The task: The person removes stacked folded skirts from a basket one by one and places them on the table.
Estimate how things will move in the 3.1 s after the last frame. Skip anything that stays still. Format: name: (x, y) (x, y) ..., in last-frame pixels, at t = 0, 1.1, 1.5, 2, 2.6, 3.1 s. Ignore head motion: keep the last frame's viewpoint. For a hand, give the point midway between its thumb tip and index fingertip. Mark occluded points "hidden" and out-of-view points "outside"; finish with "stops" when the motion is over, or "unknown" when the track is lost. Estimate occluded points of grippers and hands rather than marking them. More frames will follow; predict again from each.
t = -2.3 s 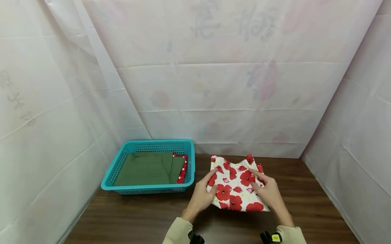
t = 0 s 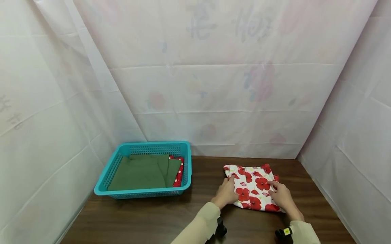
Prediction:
white skirt with red flowers: (253, 188) (265, 185) (265, 185) (263, 184) (267, 186) (267, 186)
left hand: (232, 186) (245, 187) (243, 187) (243, 179) (232, 170) (205, 159)
right hand: (264, 188) (281, 187) (283, 187) (277, 177) (253, 164) (232, 156)

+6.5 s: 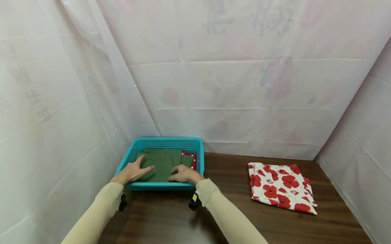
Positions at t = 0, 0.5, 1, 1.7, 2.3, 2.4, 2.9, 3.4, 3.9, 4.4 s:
olive green skirt: (162, 166) (163, 167) (167, 167) (167, 167) (167, 167) (167, 167) (167, 165) (168, 157) (186, 158) (206, 164)
left hand: (142, 161) (144, 164) (142, 166) (141, 162) (151, 164) (153, 168) (151, 162) (152, 152) (169, 152) (191, 157)
right hand: (163, 176) (167, 176) (176, 169) (174, 171) (170, 170) (171, 170) (172, 162) (177, 152) (195, 151) (213, 157)

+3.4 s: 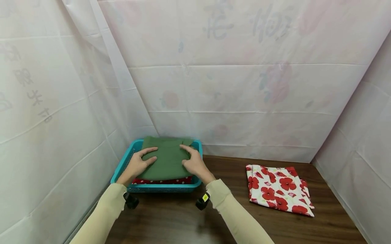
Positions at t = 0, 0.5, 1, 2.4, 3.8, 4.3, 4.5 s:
olive green skirt: (167, 159) (185, 161) (205, 166) (233, 189) (230, 185) stops
left hand: (151, 154) (169, 154) (190, 159) (216, 181) (211, 179) (212, 179) (216, 180)
right hand: (176, 154) (194, 153) (212, 159) (242, 180) stops

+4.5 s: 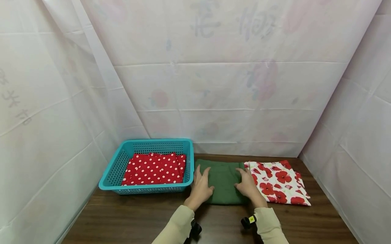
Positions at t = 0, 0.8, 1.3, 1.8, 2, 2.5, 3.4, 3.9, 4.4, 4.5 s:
left hand: (207, 177) (198, 152) (174, 150) (148, 157) (141, 160) (134, 161) (134, 167) (131, 171) (131, 167) (133, 166)
right hand: (231, 177) (224, 158) (201, 152) (176, 154) (170, 157) (160, 166) (161, 173) stops

